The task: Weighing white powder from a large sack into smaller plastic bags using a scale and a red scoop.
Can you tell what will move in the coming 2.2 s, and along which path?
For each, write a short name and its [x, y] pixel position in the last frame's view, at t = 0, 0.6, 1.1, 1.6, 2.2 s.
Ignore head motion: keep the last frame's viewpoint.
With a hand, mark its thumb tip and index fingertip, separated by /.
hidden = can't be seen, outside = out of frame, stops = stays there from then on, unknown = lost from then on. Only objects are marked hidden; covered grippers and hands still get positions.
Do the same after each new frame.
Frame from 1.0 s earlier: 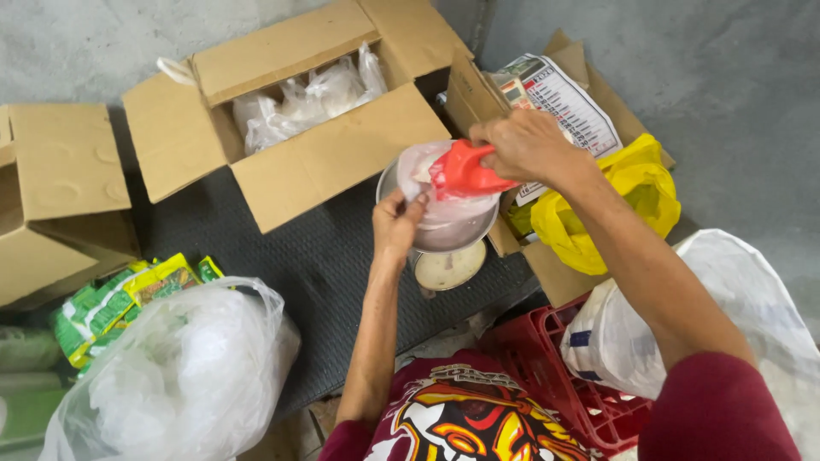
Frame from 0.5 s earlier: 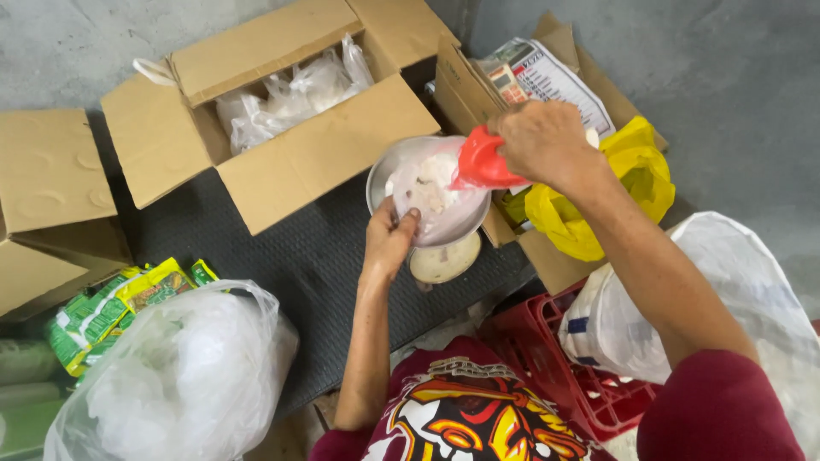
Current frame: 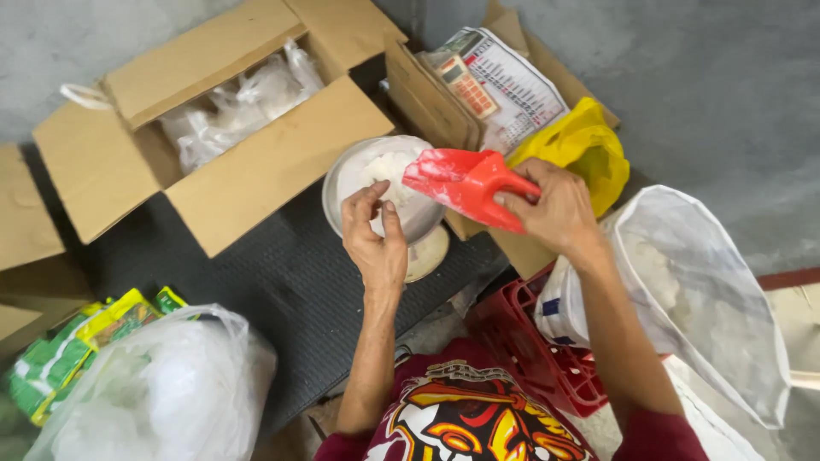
red plastic scoop: [469, 184] [699, 239] [661, 301] [650, 308] [637, 312]
large white sack: [673, 295] [673, 295] [701, 286] [699, 288] [713, 272]
left hand: [387, 207]/[380, 186] [591, 265]/[604, 240] [595, 340]/[604, 339] [589, 344]/[599, 341] [605, 267]/[593, 218]
right hand: [501, 197]/[516, 180] [730, 284]/[760, 281] [683, 309]/[691, 302] [680, 311]/[669, 303] [660, 325]/[657, 309]

